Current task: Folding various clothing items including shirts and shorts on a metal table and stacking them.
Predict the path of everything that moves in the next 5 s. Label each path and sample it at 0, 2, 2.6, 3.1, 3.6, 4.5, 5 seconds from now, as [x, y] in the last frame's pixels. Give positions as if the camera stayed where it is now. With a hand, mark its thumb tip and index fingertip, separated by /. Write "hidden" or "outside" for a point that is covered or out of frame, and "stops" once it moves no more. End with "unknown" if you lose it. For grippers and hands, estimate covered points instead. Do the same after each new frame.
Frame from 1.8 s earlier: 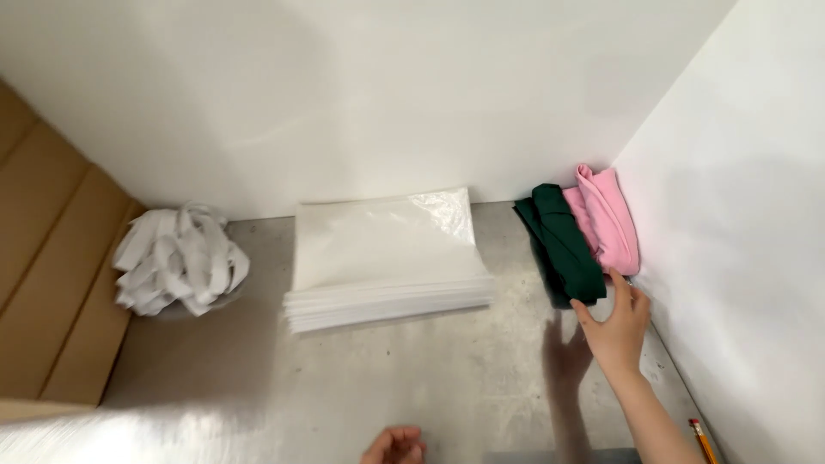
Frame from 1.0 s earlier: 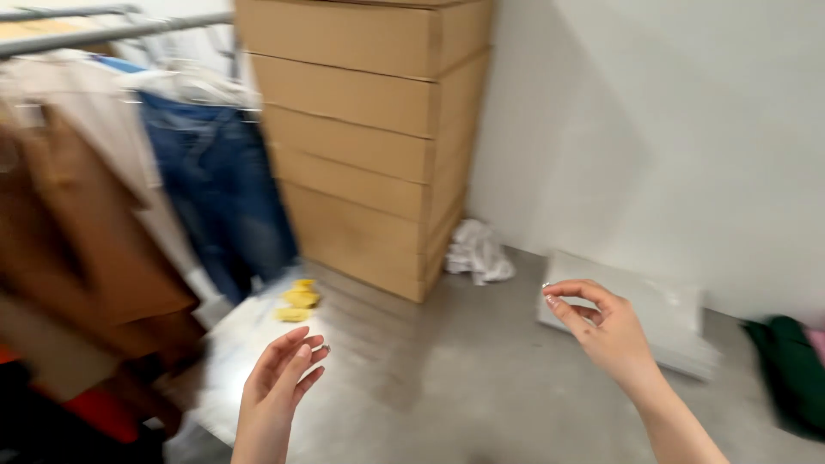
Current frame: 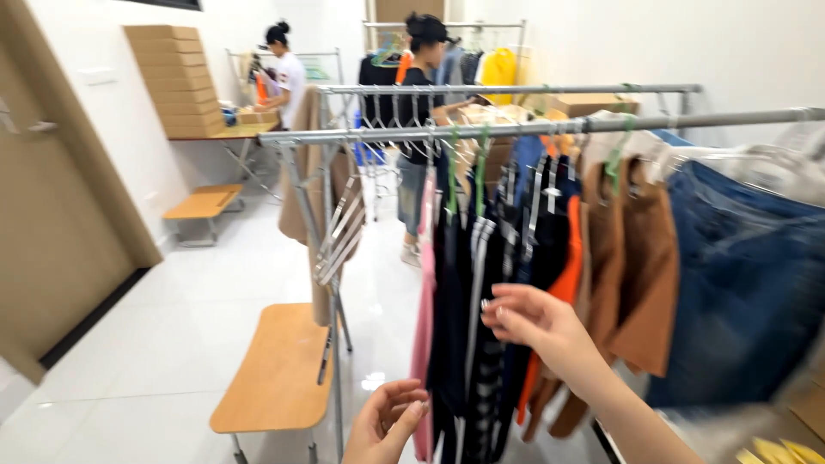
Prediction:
pink long-sleeve top with lace neckline: [424, 309] hidden hidden [461, 367] outside hidden hidden
silver metal clothes hanger: [431, 157] [398, 210] [375, 223] hidden hidden hidden hidden
right hand: [501, 313]/[490, 295] [391, 189]/[399, 182] [374, 206]/[374, 195] [459, 250]/[456, 249] outside unknown

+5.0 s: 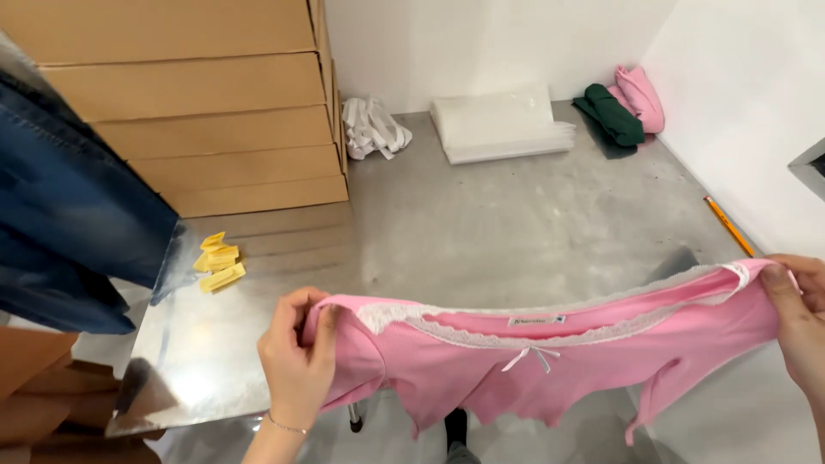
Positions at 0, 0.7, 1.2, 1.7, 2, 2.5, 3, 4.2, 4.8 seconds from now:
pink long-sleeve top with lace neckline: [541, 367] [482, 225] [482, 236] [491, 274] [489, 277] [491, 282] [492, 274] [501, 272] [498, 282]
left hand: [328, 307]/[324, 301] [395, 177]/[386, 183] [397, 189]/[383, 181] [450, 343]/[430, 354] [438, 366]/[426, 362] [418, 384]/[406, 386] [363, 368]/[350, 384] [442, 294]/[446, 295] [426, 257]/[424, 255]
right hand: [771, 266]/[766, 260] [543, 158]/[539, 155] [527, 169]/[528, 155] [590, 309]/[602, 321] [590, 324]/[600, 335] [609, 340]/[622, 347] [492, 305]/[495, 308] [515, 318]/[525, 304] [600, 328]/[630, 345]

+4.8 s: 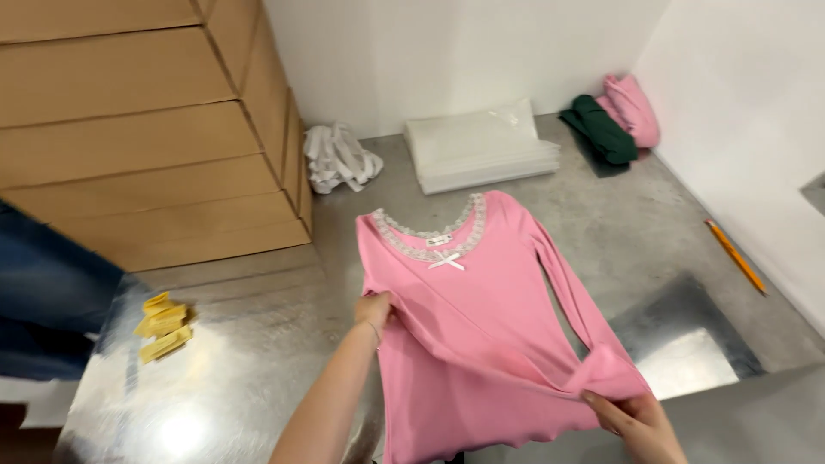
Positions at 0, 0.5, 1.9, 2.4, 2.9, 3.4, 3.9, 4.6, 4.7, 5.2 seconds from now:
pink long-sleeve top with lace neckline: [470, 335] [466, 331] [456, 318] [460, 321] [469, 327] [480, 337] [476, 317] [474, 322] [471, 320] [469, 333]
left hand: [394, 304]/[393, 301] [389, 293]/[381, 291] [397, 261]/[383, 238] [414, 296]/[414, 264] [517, 440]/[532, 409] [528, 375]/[541, 385] [485, 367]/[479, 342] [487, 364]/[484, 327] [480, 368]/[476, 334] [504, 421]/[502, 392]
right hand: [584, 395]/[619, 419] [601, 447]/[605, 453] [552, 411]/[571, 411] [579, 457]/[594, 440] [624, 443]/[625, 457] [589, 400]/[578, 395] [531, 346]/[529, 325] [530, 413]/[514, 396] [552, 399]/[545, 388] [660, 381]/[671, 413]

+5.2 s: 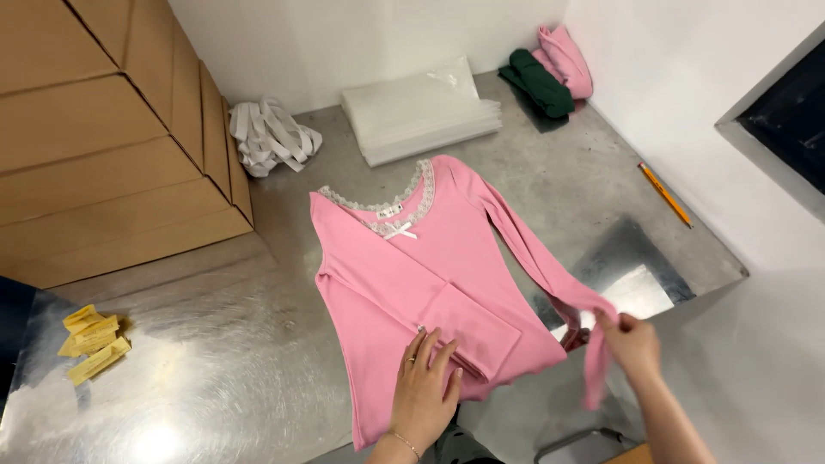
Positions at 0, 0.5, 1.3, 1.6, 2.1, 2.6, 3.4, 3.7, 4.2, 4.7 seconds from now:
pink long-sleeve top with lace neckline: [423, 294] [420, 273] [435, 285] [433, 287] [438, 286] [434, 288] [434, 297] [442, 284] [433, 286] [435, 289]
left hand: [459, 370]/[456, 344] [376, 277]/[416, 284] [419, 433]/[391, 447] [381, 428]/outside [363, 458]/[379, 461] outside [394, 396]/[405, 435] [430, 302]/[435, 316] [397, 365]/[384, 379] [439, 358]/[415, 335]
right hand: [599, 313]/[609, 339] [420, 319]/[415, 298] [481, 203]/[473, 209] [478, 201]/[470, 208] [470, 226]/[472, 224] [456, 213]/[453, 195] [445, 277]/[432, 255] [489, 269]/[476, 254] [443, 323]/[451, 314] [420, 337]/[401, 315]

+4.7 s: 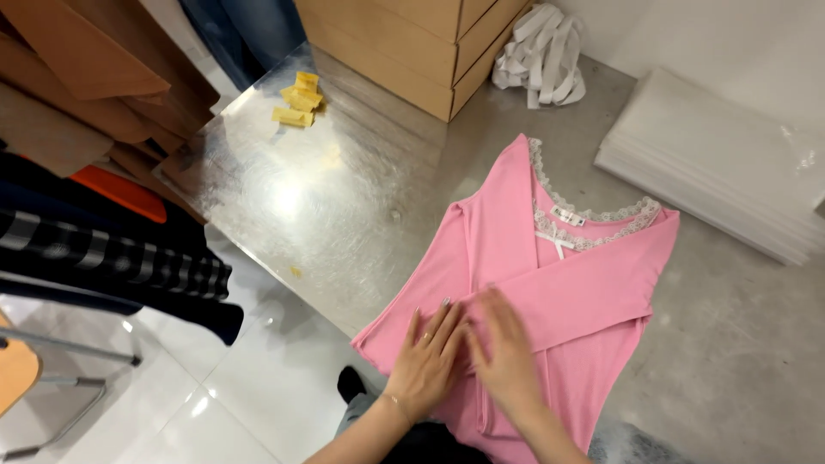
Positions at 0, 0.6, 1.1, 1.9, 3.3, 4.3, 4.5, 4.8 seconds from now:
pink long-sleeve top with lace neckline: [522, 312] [531, 294] [544, 261] [547, 272] [499, 351] [490, 374] [484, 393] [473, 389]
left hand: [462, 359]/[465, 322] [460, 207]/[451, 192] [499, 159]/[513, 157] [467, 207]/[480, 201] [428, 303]/[422, 289] [426, 311]/[436, 300] [395, 326]/[410, 331] [399, 355]/[403, 333]
right hand: [467, 328]/[472, 296] [675, 267]/[689, 270] [669, 238]/[676, 227] [649, 314]/[647, 305] [587, 408]/[589, 407] [581, 406]/[585, 386] [567, 457]/[567, 438] outside/[548, 454]

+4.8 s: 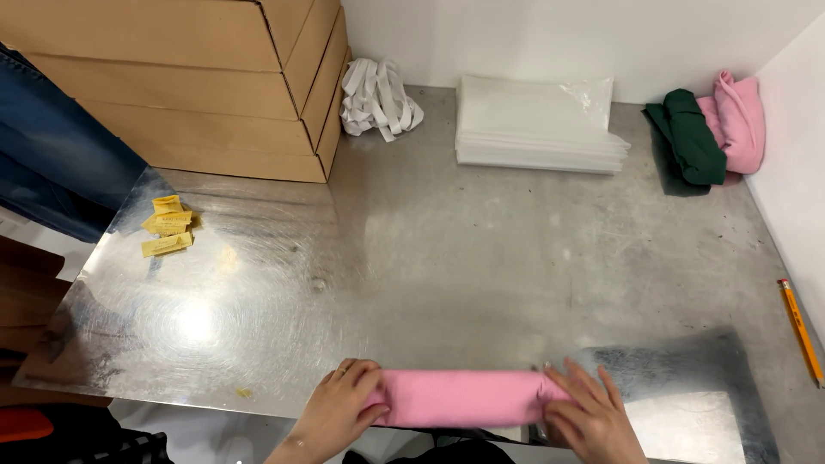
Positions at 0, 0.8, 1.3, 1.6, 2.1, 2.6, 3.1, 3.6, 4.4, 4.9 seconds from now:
pink long-sleeve top with lace neckline: [460, 397] [552, 353] [528, 352] [557, 332] [652, 235] [682, 130] [676, 105] [717, 84] hidden hidden
left hand: [384, 409]/[378, 387] [550, 340]/[546, 327] [519, 350]/[492, 339] [548, 343]/[528, 334] [656, 243]/[606, 245] [679, 148]/[638, 151] [620, 225]/[591, 218] [534, 151]/[518, 142] outside outside
right hand: [549, 421]/[544, 412] [533, 370]/[519, 355] [535, 367]/[558, 362] [561, 366]/[560, 352] [646, 270]/[644, 267] [658, 184]/[669, 148] [647, 158]/[660, 120] [672, 129]/[673, 111] outside outside

